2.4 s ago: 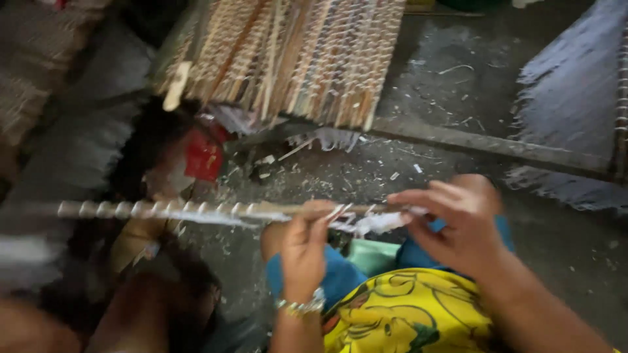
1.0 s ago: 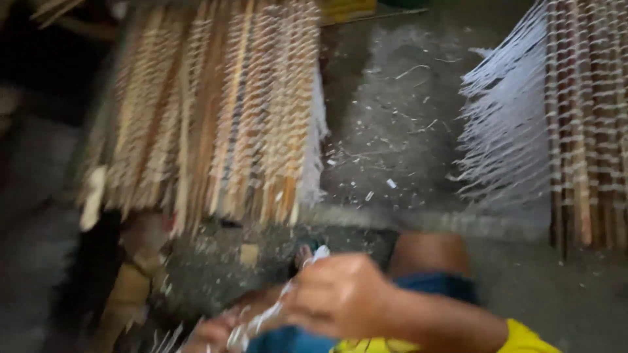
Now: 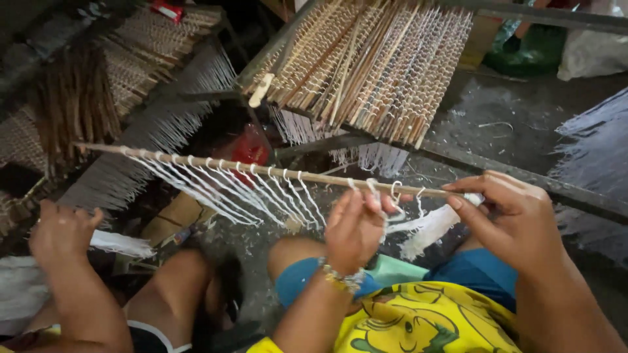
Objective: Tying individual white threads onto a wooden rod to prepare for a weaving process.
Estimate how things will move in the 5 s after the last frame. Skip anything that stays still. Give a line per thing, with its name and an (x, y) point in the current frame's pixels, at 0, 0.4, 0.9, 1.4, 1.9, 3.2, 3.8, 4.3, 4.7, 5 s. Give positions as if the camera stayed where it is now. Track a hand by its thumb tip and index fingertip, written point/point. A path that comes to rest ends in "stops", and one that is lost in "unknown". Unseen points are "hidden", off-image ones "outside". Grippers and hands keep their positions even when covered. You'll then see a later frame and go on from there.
wooden rod with white threads: (270, 172) (271, 156) (309, 124) (322, 149) (322, 154) (271, 148) (272, 155) (267, 154) (280, 166) (259, 178)
bundle of white threads: (434, 225) (415, 225) (440, 200) (444, 215) (450, 224) (451, 225) (447, 230) (440, 230) (438, 227) (451, 222)
left hand: (360, 195)/(375, 211) (327, 181)/(341, 195) (322, 186)/(340, 208) (368, 215)/(373, 199) (382, 202)/(389, 184) (435, 213)/(443, 212) (436, 220)/(437, 217) (426, 211)/(437, 213) (417, 208)/(427, 197) (347, 196)/(358, 194)
right hand: (452, 201)/(448, 191) (435, 197)/(436, 190) (478, 161)/(478, 154) (473, 180)/(477, 176) (478, 185)/(482, 181) (467, 208)/(452, 200) (468, 208)/(451, 199) (469, 208)/(451, 197) (451, 215)/(446, 206) (515, 200)/(507, 197)

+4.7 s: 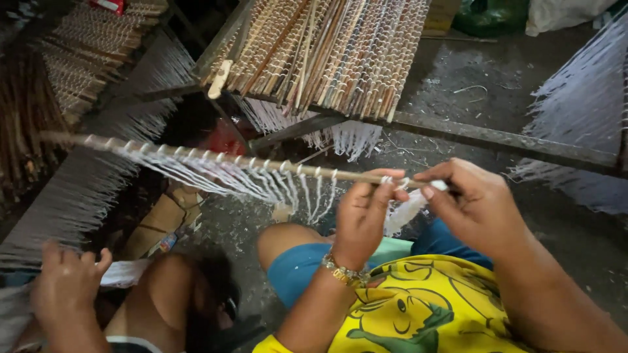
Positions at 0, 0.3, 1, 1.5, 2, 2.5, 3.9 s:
wooden rod with white threads: (240, 161) (219, 178) (219, 188) (212, 149) (206, 160) (195, 160) (303, 85)
bundle of white threads: (412, 204) (428, 195) (500, 168) (509, 154) stops
left hand: (391, 186)/(399, 173) (318, 183)/(329, 179) (336, 196)/(346, 191) (394, 194)/(398, 184) (354, 185)/(368, 184) (372, 190)/(380, 192) (360, 214)/(369, 231)
right hand: (426, 188)/(420, 180) (490, 163)/(482, 162) (495, 111)/(496, 106) (414, 185)/(400, 167) (427, 185)/(402, 170) (425, 187)/(418, 177) (534, 120)/(491, 88)

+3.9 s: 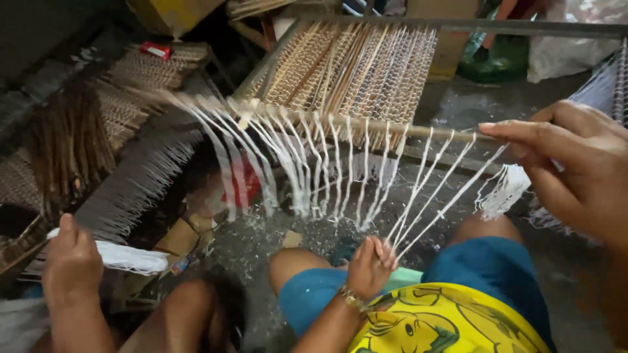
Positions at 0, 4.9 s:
left hand: (370, 239)/(379, 256) (366, 276)/(361, 266)

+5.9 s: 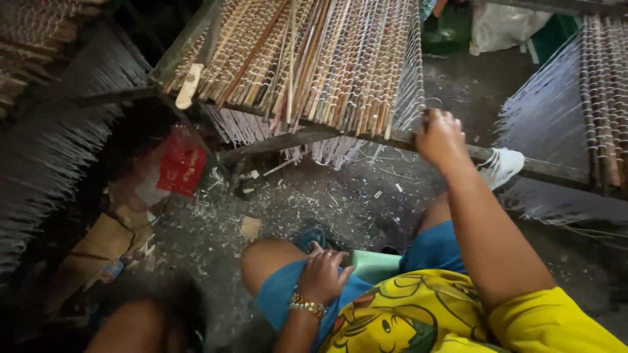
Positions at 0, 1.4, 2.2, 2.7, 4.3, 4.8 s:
wooden rod with white threads: (421, 59) (410, 70) hidden hidden hidden hidden
bundle of white threads: (501, 167) (519, 167) (305, 256) (300, 235) (323, 257) (324, 260)
pale wooden rod: (292, 57) (292, 57) (292, 33) (330, 57) (409, 195) (330, 217)
left hand: (352, 268)/(347, 256) (383, 245)/(388, 239) (308, 246)/(299, 235) (289, 229)/(286, 208) (240, 249)/(254, 243) (229, 254)/(228, 221)
right hand: (422, 127)/(428, 117) (529, 130)/(533, 106) (280, 116)/(287, 101) (328, 137)/(322, 123) (474, 164)/(476, 178) (460, 231)/(438, 210)

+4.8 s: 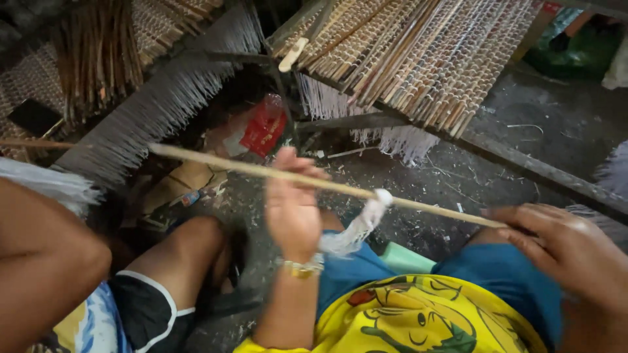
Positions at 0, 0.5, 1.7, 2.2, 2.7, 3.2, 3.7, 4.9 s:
bundle of white threads: (361, 224) (462, 234) (443, 213) (450, 206) (445, 212) (455, 207) (449, 209) (438, 218)
pale wooden rod: (378, 197) (480, 209) (438, 190) (435, 182) (434, 183) (433, 187) (433, 184) (450, 190)
left hand: (290, 179)/(296, 155) (373, 196)/(387, 188) (427, 201)/(431, 198) (431, 202)/(440, 195) (436, 204)/(438, 202) (447, 217)/(447, 207) (444, 208)/(420, 218) (379, 192)/(382, 212)
right hand: (502, 239)/(486, 215) (476, 219)/(470, 206) (466, 204)/(466, 189) (456, 201)/(469, 189) (471, 195)/(470, 188) (448, 202)/(465, 196) (462, 193)/(471, 195) (485, 196)/(454, 179)

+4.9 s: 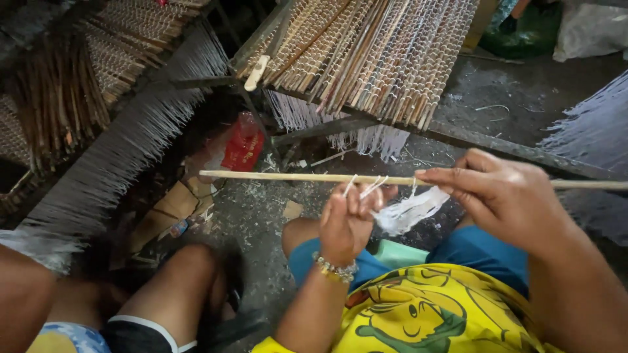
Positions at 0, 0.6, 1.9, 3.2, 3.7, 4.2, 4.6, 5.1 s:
bundle of white threads: (414, 210) (425, 193) (419, 204) hidden hidden (498, 198) (494, 199) (457, 209)
pale wooden rod: (417, 181) (447, 164) (420, 167) hidden hidden (458, 145) (457, 148) (421, 170)
left hand: (356, 194)/(361, 212) (342, 238)/(346, 255) (340, 159)/(353, 174) (321, 162)/(335, 183) (423, 159)/(433, 151) (372, 152)/(374, 138) (374, 157)/(374, 134) (413, 171)/(426, 162)
right hand: (454, 181)/(422, 170) (452, 166)/(426, 161) (444, 172)/(435, 161) unknown

